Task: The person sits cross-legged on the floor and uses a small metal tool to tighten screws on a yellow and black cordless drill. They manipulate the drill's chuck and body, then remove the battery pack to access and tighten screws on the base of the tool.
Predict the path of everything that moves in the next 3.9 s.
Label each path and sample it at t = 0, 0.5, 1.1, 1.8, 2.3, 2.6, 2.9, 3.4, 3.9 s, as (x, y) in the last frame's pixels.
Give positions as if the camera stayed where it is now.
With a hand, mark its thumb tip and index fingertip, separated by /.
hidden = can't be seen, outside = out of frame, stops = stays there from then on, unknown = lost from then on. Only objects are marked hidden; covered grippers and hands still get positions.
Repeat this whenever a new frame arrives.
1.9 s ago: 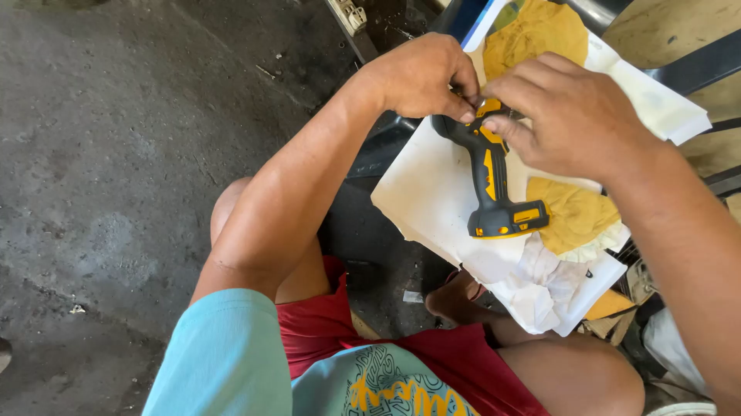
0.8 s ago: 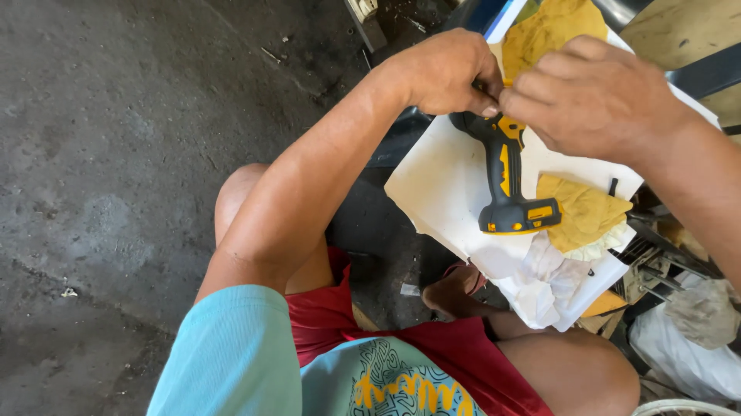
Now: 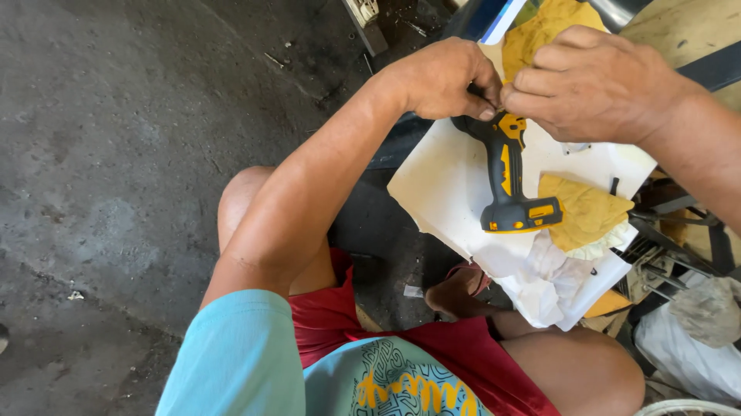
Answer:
right hand: (525, 95)/(527, 95) (511, 100)/(526, 110) (517, 104)/(527, 117) (510, 117)/(522, 92) (513, 102)/(533, 103) (511, 99)/(522, 113) (528, 85)/(538, 98) (506, 105)/(514, 119) (515, 103)/(521, 108)

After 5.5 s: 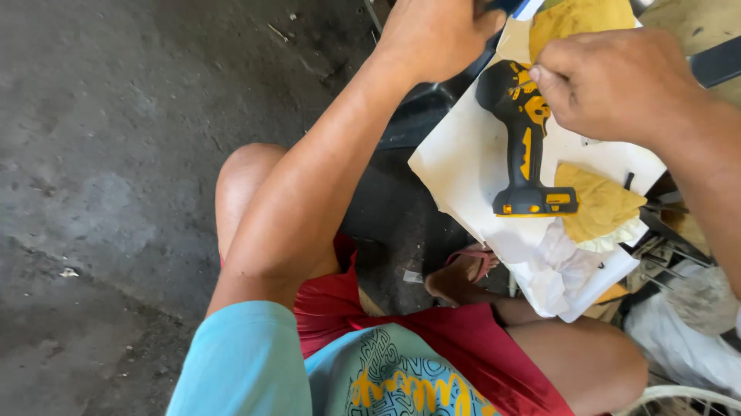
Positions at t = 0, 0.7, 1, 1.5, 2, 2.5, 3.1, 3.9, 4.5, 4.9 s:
yellow and black cordless drill: (524, 136) (524, 136) (524, 136) (524, 136) (526, 152) (657, 170) (678, 228) (678, 197) (659, 131) (667, 126)
small metal key tool: hidden (731, 182) outside (707, 224) (663, 213) (613, 200) (649, 262) (698, 255) (664, 237) (661, 231)
left hand: (495, 24)/(475, 11) (578, 99)/(577, 110) (572, 89)/(570, 100) (579, 5)/outside (576, 35)/(580, 33) outside (714, 212)/(729, 203) (669, 265)/(686, 180) (663, 205)/(650, 91) (668, 205)/(658, 93)
right hand: (550, 70)/(563, 77) outside outside (730, 230)/(703, 216) (538, 122)/(529, 123) (653, 201)/(635, 195) (687, 264)/(654, 259) (735, 247)/(718, 242) (687, 260)/(697, 247) (685, 258)/(693, 243)

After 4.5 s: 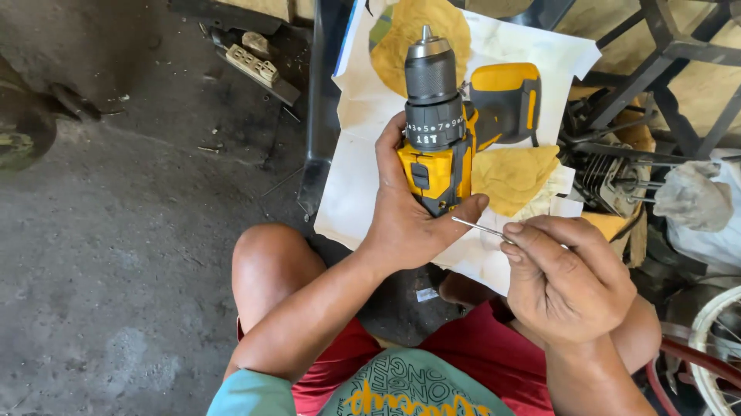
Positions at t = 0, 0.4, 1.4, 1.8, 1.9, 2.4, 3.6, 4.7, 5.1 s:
small metal key tool: (484, 229) (479, 224) (476, 219) (472, 216) (468, 218) (483, 227) stops
left hand: (479, 196)/(412, 115) (475, 199)/(411, 118) (479, 198)/(413, 118) (477, 196)/(412, 117) (474, 195)/(408, 117) (477, 199)/(414, 118) (480, 204)/(417, 124) (484, 208)/(426, 137) (482, 207)/(418, 135)
right hand: (508, 242)/(514, 225) (503, 242)/(509, 223) (512, 222)/(514, 216) (494, 224)/(504, 228) (492, 226)/(498, 236) (512, 242)/(516, 226) (512, 238)/(514, 232) (506, 252)/(514, 237) (509, 239)/(514, 225)

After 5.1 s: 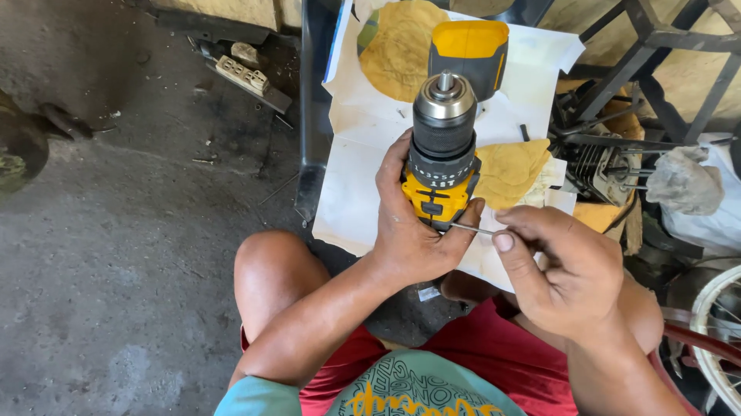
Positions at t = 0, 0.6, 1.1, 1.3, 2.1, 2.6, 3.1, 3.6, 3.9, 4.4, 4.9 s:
yellow and black cordless drill: (447, 139) (449, 142) (446, 138) (449, 144) (448, 142) (444, 143) (443, 144) (462, 157) (455, 147) (450, 148) (463, 157)
small metal key tool: (477, 230) (472, 229) (472, 226) (468, 224) (456, 230) (457, 229) (466, 231) (461, 237) (464, 240) (477, 234) (468, 238)
left hand: (475, 206)/(407, 139) (470, 207)/(418, 140) (471, 203)/(411, 138) (468, 205)/(417, 141) (461, 210)/(412, 154) (461, 207)/(414, 151) (464, 206)/(414, 147) (465, 213)/(433, 160) (469, 208)/(422, 155) (464, 203)/(418, 150) (463, 211)/(433, 156)
right hand: (503, 236)/(507, 222) (497, 220)/(507, 246) (490, 230)/(513, 249) (488, 226)/(499, 248) (475, 234)/(479, 239) (476, 235)/(481, 256) (471, 252)/(488, 234) (478, 228)/(487, 231) (483, 248)/(489, 242) (483, 249)/(492, 228) (485, 220)/(500, 255)

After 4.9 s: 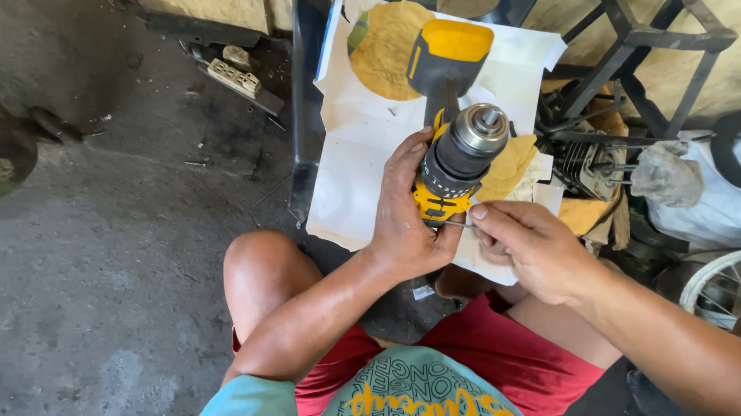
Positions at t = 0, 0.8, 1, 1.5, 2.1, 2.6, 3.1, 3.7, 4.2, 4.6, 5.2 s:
yellow and black cordless drill: (454, 143) (441, 134) (437, 132) (423, 122) (445, 133) (466, 175) (502, 180) (518, 170) (428, 171) (410, 184) (403, 179)
small metal key tool: (461, 224) (450, 220) (447, 218) (452, 207) hidden hidden hidden hidden (446, 162) stops
left hand: (455, 197)/(424, 142) (449, 199)/(410, 129) (446, 197)/(405, 127) (440, 185)/(389, 118) (453, 207)/(397, 131) (420, 229)/(429, 135) (452, 202)/(474, 136) (462, 187)/(462, 118) (373, 141)/(394, 114) (359, 156)/(384, 116) (374, 135)/(392, 117)
right hand: (477, 206)/(492, 241) (469, 225)/(480, 224) (467, 221)/(475, 221) (476, 215)/(488, 203) (486, 167)/(495, 142) (476, 254)/(540, 160) (470, 213)/(496, 161) (510, 192)/(533, 161) (453, 209)/(471, 161) (425, 220)/(435, 200) (435, 212)/(437, 202)

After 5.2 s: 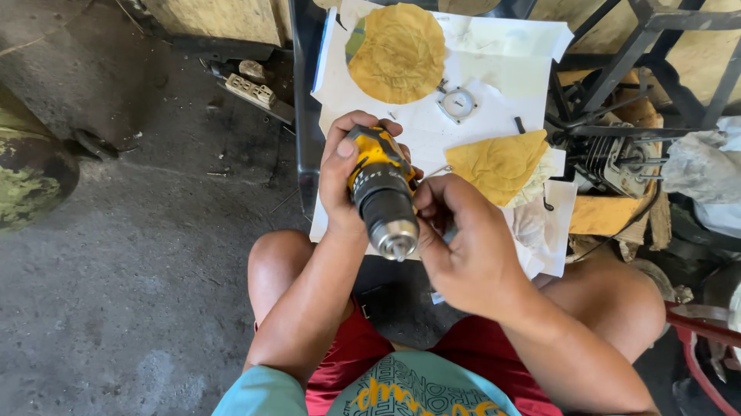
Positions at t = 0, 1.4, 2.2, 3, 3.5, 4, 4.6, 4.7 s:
yellow and black cordless drill: (384, 191) (390, 226) (422, 208) (414, 193) (419, 214) (420, 225) (445, 196) (455, 194)
left hand: (352, 148)/(374, 129) (370, 123)/(433, 151) (360, 120)/(400, 138) (335, 127)/(377, 131) (347, 126)/(397, 139) (359, 127)/(412, 145) (406, 121)/(418, 142) (438, 138)/(421, 132)
right hand: (419, 223)/(420, 212) (382, 215)/(378, 212) (428, 216)/(433, 178) (425, 209)/(445, 191) (422, 210)/(435, 192) (425, 228)/(431, 151) (467, 194)/(475, 126) (485, 185)/(494, 124)

